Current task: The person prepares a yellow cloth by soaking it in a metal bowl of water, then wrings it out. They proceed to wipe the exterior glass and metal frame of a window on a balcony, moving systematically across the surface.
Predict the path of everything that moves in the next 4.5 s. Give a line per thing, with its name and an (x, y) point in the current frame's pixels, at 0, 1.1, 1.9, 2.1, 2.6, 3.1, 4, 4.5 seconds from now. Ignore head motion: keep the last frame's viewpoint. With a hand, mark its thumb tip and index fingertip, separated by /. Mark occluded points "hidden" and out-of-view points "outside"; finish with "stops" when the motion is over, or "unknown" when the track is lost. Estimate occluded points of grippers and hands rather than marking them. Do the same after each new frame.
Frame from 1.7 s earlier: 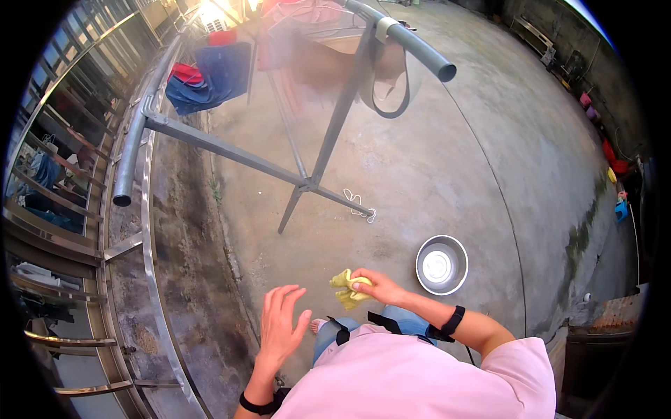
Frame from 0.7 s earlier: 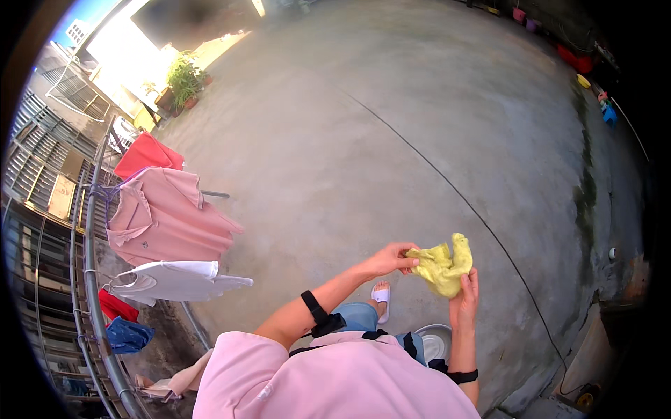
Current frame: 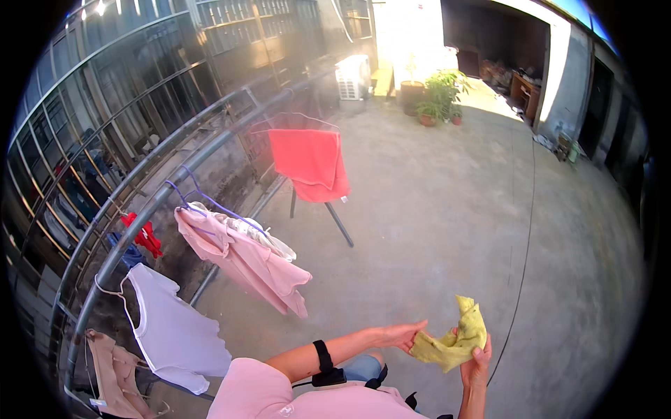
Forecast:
yellow cloth: (453, 341) (390, 97) (304, 109) (277, 112) (246, 125) (173, 142) (129, 208) (113, 258)
left hand: (426, 323)/(434, 339) (374, 102)/(374, 100) (302, 121)/(298, 123) (272, 119)/(275, 122) (239, 127)/(237, 129) (170, 137)/(164, 141) (124, 204)/(116, 208) (106, 252)/(101, 261)
right hand: (477, 348)/(474, 327) (405, 96)/(406, 88) (305, 98)/(302, 97) (282, 107)/(276, 107) (259, 119)/(256, 121) (226, 115)/(224, 116) (219, 129)/(220, 130) unknown

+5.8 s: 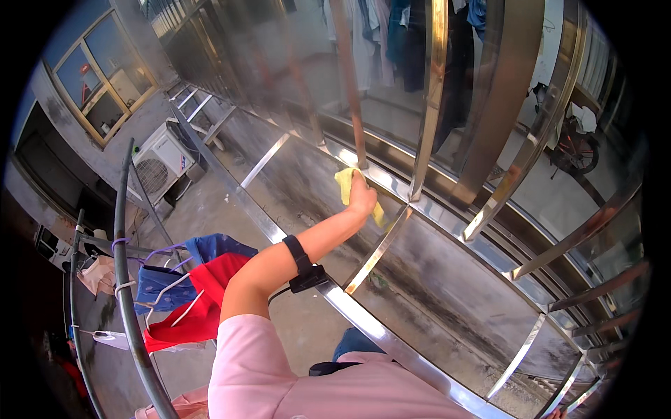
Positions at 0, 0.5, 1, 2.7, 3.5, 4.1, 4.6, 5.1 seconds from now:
yellow cloth: (351, 188) (382, 188) (247, 131) (263, 174) (348, 283) (400, 226) (348, 278) (435, 355)
left hand: (376, 190)/(363, 170) (366, 183)/(356, 161) (246, 119)/(240, 116) (242, 179)/(256, 174) (311, 297)/(347, 282) (405, 226)/(387, 215) (342, 292)/(343, 284) (421, 389)/(426, 389)
right hand: (554, 414)/(562, 412) (556, 412)/(563, 411) outside (559, 374)/(562, 361) (552, 382)/(552, 369) (545, 404)/(543, 393) (546, 396)/(544, 385) (544, 407)/(542, 397)

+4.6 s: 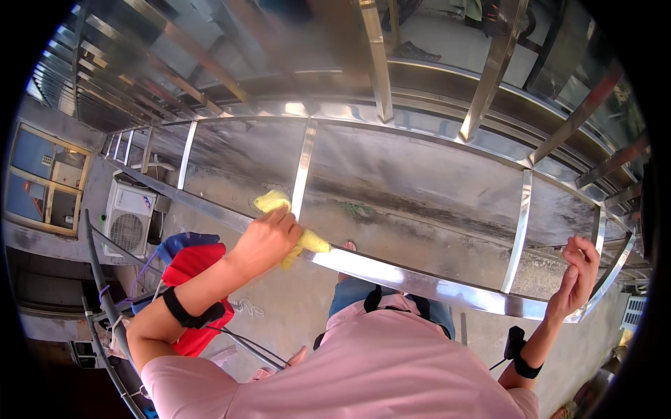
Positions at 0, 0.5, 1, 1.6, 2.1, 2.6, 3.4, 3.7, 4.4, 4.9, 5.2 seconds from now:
yellow cloth: (287, 222) (420, 261) (525, 266) (515, 221) (496, 293) (594, 255) (576, 295) (627, 276) (606, 287) (575, 319) (566, 314)
left hand: (290, 238)/(285, 229) (424, 305)/(427, 302) (515, 270)/(524, 247) (335, 246)/(344, 225) (333, 249)/(344, 232) (370, 256)/(381, 244) (371, 240)/(371, 229) (375, 239)/(370, 231) (367, 243)/(367, 231) (374, 243)/(374, 231) (374, 242)/(373, 233)
right hand: (574, 267)/(566, 254) (579, 281)/(571, 268) (502, 286)/(533, 247) (521, 176)/(544, 176) (504, 289)/(517, 294) (596, 227)/(608, 229) (575, 302)/(588, 296) (637, 257)/(638, 268) (608, 261)/(612, 274) (588, 297)/(581, 317) (561, 318)/(575, 307)

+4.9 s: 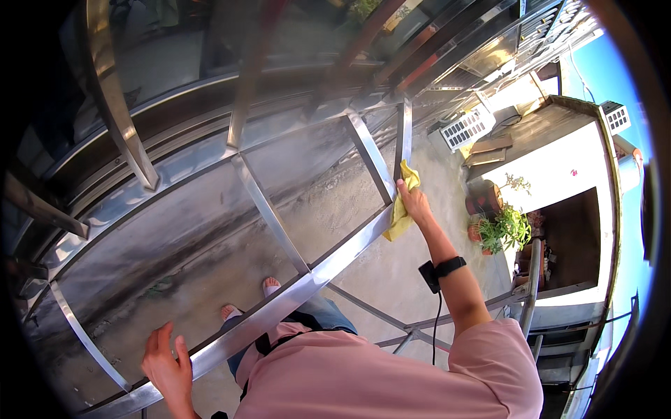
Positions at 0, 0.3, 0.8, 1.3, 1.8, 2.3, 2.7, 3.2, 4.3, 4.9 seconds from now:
yellow cloth: (402, 203) (389, 214) (335, 268) (422, 143) (404, 109) (350, 219) outside (253, 330) (68, 256) (144, 199)
left hand: (177, 338)/(168, 327) (175, 339)/(169, 330) (169, 339)/(170, 336) (174, 341)/(168, 334) (174, 340)/(168, 334) (158, 339)/(144, 321) unknown
right hand: (397, 182)/(407, 195) (387, 221)/(392, 202) (340, 274)/(329, 262) (410, 120)/(411, 108) (411, 114)/(410, 97) (367, 206)/(352, 183) (154, 418)/outside (277, 338)/(263, 343) (77, 272)/(53, 278) (167, 213)/(132, 217)

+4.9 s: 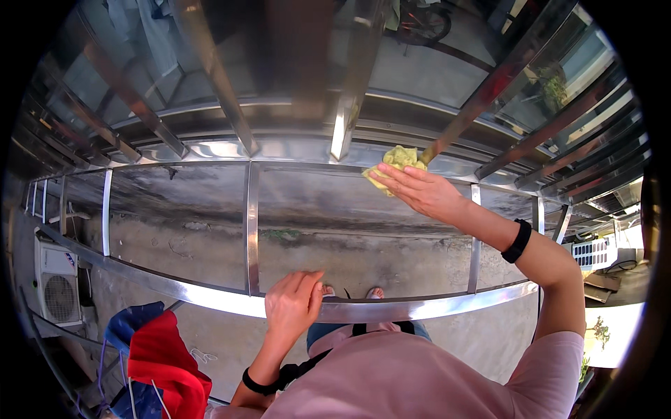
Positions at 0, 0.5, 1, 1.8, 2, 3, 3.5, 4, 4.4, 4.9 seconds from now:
yellow cloth: (395, 168) (479, 190) (488, 210) (520, 213) (522, 219) (548, 219) (561, 217) (555, 217) (555, 219) (573, 236)
left hand: (318, 283)/(318, 275) (317, 282)/(318, 274) (311, 280)/(315, 273) (371, 285)/(372, 270) (364, 280)/(354, 265) (433, 271)/(417, 252) (431, 270)/(414, 255) (536, 257)/(523, 243) (566, 247)/(566, 241) (559, 210)/(562, 207)
right hand: (406, 190)/(379, 173) (488, 211)/(472, 193) (491, 208)/(487, 198) (529, 208)/(528, 201) (536, 211)/(535, 205) (558, 210)/(566, 205) (574, 215)/(574, 202) (566, 218)/(567, 205) (565, 225)/(566, 213) (579, 242)/(581, 228)

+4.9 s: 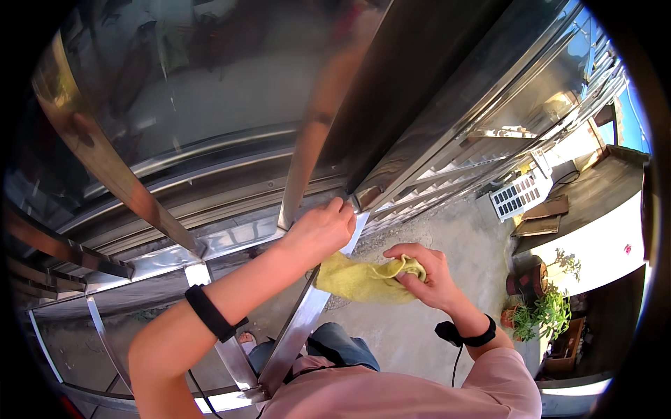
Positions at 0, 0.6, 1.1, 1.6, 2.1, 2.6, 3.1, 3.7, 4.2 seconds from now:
yellow cloth: (367, 279) (567, 7) (370, 185) (343, 205) (365, 223) (354, 217) (305, 298) (348, 232) (383, 285)
left hand: (333, 230)/(341, 220) (281, 375)/(290, 368) (179, 385)/(183, 381) (162, 390)/(166, 383) (151, 390)/(153, 384) (157, 383)/(160, 377) (178, 368)/(187, 363) (328, 230)/(336, 217) (325, 207)/(327, 199)
right hand: (396, 282)/(390, 254) (547, 32)/outside (359, 205)/(351, 184) (317, 232)/(326, 203) (384, 246)/(382, 225) (347, 249)/(354, 215) (317, 321)/(316, 318) (342, 263)/(348, 239) (394, 301)/(398, 288)

